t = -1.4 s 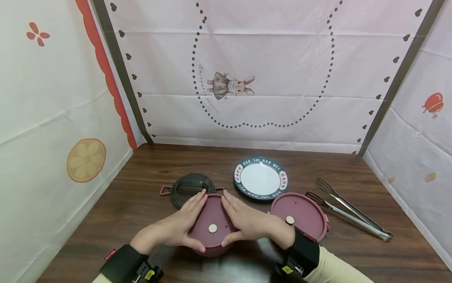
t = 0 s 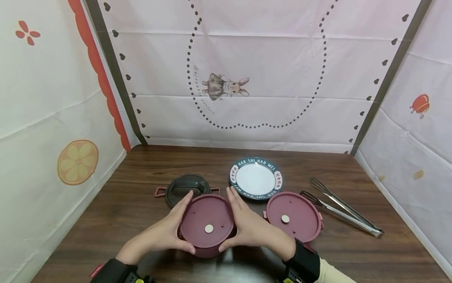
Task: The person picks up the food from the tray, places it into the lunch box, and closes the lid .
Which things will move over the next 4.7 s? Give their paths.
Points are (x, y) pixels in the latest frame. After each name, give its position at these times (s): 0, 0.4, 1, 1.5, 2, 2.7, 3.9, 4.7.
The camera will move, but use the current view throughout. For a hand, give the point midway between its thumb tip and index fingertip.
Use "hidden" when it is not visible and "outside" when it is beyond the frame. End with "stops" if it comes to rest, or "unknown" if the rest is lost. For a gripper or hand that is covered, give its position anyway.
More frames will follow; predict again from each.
maroon lunch box tier with inner lid: (208, 226) (207, 225) (207, 225) (211, 225) (211, 227) (207, 225) (244, 196) (295, 203)
left hand: (188, 217) (184, 217) (188, 216) (218, 217) (217, 217) (183, 220) (218, 191) (271, 197)
right hand: (213, 215) (217, 217) (217, 214) (217, 214) (217, 215) (217, 215) (255, 191) (304, 201)

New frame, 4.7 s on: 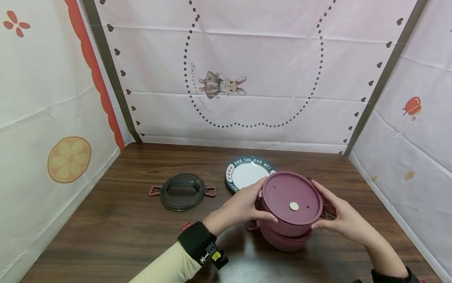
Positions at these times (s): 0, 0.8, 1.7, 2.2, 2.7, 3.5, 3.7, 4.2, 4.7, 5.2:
maroon lunch box tier with inner lid: (291, 203) (295, 208) (298, 212) stops
smoky transparent lid with handle: (183, 192) (183, 192) (183, 192) (183, 192) (185, 194) (210, 176) (228, 174) (282, 183) (300, 200) (302, 202)
left hand: (268, 196) (273, 203) (219, 176) (182, 174) (178, 183) (204, 164) (223, 159) (276, 168) (294, 186) (297, 190)
right hand: (301, 200) (306, 205) (306, 205) (307, 206) (307, 206) (307, 206) (307, 206) (307, 207) (308, 209) (319, 201)

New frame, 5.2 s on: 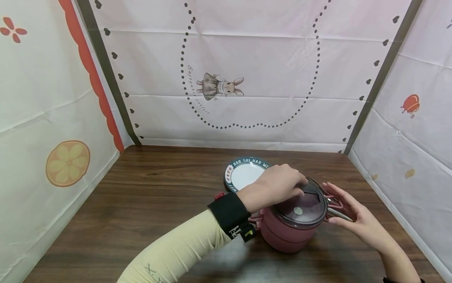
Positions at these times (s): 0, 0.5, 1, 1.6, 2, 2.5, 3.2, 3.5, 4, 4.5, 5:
left hand: (295, 190) (275, 181) (255, 201) (256, 200) (257, 202) (256, 200) (251, 212) stops
right hand: (318, 201) (317, 201) (317, 203) (316, 201) (312, 202) (312, 203) (308, 216) stops

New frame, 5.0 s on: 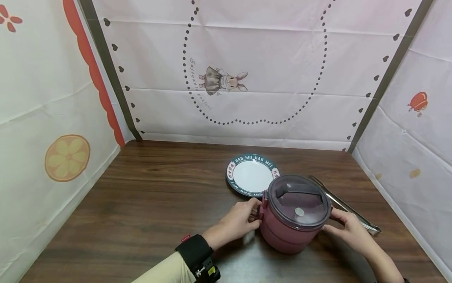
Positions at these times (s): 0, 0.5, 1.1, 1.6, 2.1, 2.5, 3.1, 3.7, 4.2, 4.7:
maroon lunch box tier with inner lid: (295, 218) (294, 218) (292, 215) (294, 216) (287, 217) (288, 216) (286, 217) (286, 217) (276, 216) hidden
maroon lunch box tier with inner lid: (285, 243) (286, 243) (283, 240) (284, 240) (279, 241) (280, 241) (278, 242) (278, 241) (268, 241) hidden
smoky transparent lid with handle: (299, 201) (299, 201) (297, 199) (298, 199) (292, 201) (292, 200) (291, 201) (291, 201) (279, 200) hidden
left hand: (252, 212) (251, 213) (251, 208) (255, 213) (250, 208) (249, 207) (246, 207) (246, 209) (237, 209) unknown
right hand: (308, 218) (308, 217) (306, 217) (305, 214) (300, 224) (300, 226) (300, 224) (298, 224) (288, 224) unknown

